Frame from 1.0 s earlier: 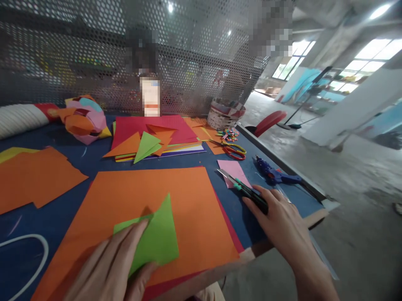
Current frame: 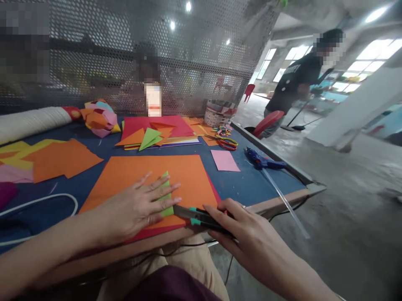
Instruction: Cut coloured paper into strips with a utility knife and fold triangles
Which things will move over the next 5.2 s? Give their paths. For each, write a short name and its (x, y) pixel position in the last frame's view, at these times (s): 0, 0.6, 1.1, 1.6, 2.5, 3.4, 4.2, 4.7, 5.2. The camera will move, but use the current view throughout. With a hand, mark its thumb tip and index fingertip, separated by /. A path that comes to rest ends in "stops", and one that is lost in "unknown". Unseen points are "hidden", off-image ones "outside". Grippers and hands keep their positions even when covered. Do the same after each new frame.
black and green utility knife: (206, 218) (203, 219) (204, 225) (202, 228) (194, 234) (188, 236) (186, 241) (184, 244) (181, 245)
green paper with triangle fold: (166, 196) (159, 203) (159, 206) (160, 208) (159, 210) (149, 213) hidden hidden (152, 215)
left hand: (163, 212)/(180, 201) (162, 205)/(177, 193) (162, 204)/(177, 193) (164, 206)/(177, 194) (161, 210)/(175, 193) (156, 215)/(165, 191) unknown
right hand: (213, 229)/(203, 210) (209, 231)/(203, 214) (210, 238)/(203, 219) (206, 242)/(200, 221) (200, 252)/(194, 230) (195, 253)/(189, 230) (195, 260)/(186, 234) (190, 263)/(182, 238) (188, 265)/(179, 243)

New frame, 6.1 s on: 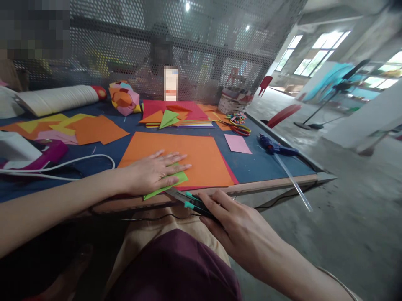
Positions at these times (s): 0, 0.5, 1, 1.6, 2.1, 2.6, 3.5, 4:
black and green utility knife: (196, 204) (190, 205) (189, 209) (186, 209) (185, 209) (181, 210) (233, 152) (244, 148)
green paper with triangle fold: (173, 179) (173, 179) (173, 179) hidden hidden (174, 181) (168, 179) (166, 185)
right hand: (202, 213)/(194, 199) (198, 217)/(190, 199) (196, 219)/(187, 201) (193, 220)/(185, 200) (191, 222)/(184, 199) (188, 223)/(182, 203) (238, 156)/(236, 149) (198, 173)/(187, 161)

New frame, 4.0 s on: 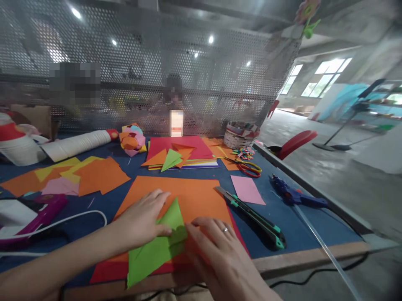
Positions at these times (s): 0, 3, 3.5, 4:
black and green utility knife: (252, 216) hidden (257, 200) (248, 200)
green paper with triangle fold: (163, 242) (180, 160) stops
green paper rectangle: hidden (108, 181) (116, 170) (145, 185)
left hand: (170, 230)/(171, 196) (108, 181)/(99, 176) (112, 165)/(99, 174) (140, 178)/(133, 187)

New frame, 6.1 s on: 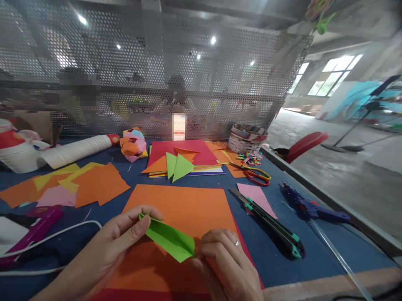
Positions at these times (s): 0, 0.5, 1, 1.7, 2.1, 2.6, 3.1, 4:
green paper with triangle fold: (182, 167) (182, 167) (182, 167) (185, 165) (195, 171) (216, 227) (208, 219) (213, 225)
green paper rectangle: (170, 239) (119, 244) (122, 227) (109, 196) stops
left hand: (153, 218)/(160, 222) (116, 178)/(113, 182) (124, 209)/(117, 210) (190, 169)/(186, 162) (191, 168)/(185, 170) (198, 223)/(198, 225) (193, 211)/(187, 220) (201, 236)/(199, 223)
right hand: (197, 257)/(197, 261) (206, 252)/(202, 252) (204, 256)/(201, 254) (205, 255)/(202, 254) (221, 242)/(215, 236) (218, 226)/(223, 250) (220, 225)/(219, 241) (218, 227)/(223, 245)

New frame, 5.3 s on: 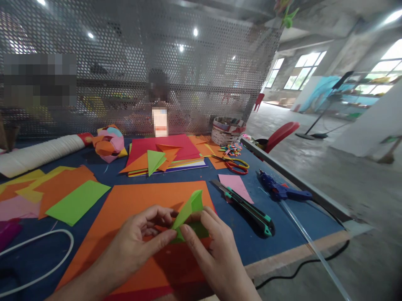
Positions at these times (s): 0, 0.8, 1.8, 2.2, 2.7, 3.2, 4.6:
green paper with triangle fold: (189, 214) (190, 214) (177, 210) (171, 218) (169, 212) (166, 212) (174, 215)
left hand: (179, 229)/(171, 227) (179, 228)/(172, 227) (168, 211)/(159, 223) (166, 210)/(162, 221) (167, 226)/(171, 218) (164, 213)/(169, 224) (175, 229)/(178, 221)
right hand: (183, 225)/(180, 228) (183, 225)/(180, 227) (189, 227)/(183, 213) (192, 232)/(179, 242) (173, 242)/(173, 250) (167, 243)/(164, 243) (162, 241)/(164, 241)

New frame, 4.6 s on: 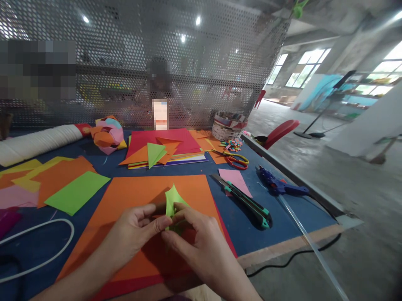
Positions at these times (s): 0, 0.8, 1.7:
green paper with triangle fold: (175, 207) (157, 210) (174, 198)
small green paper strip: hidden (208, 199) (168, 175)
left hand: (178, 219)/(179, 212) (154, 209)/(154, 205) (178, 190)/(173, 189)
right hand: (163, 230)/(166, 231) (214, 202)/(214, 212) (170, 234)/(166, 226)

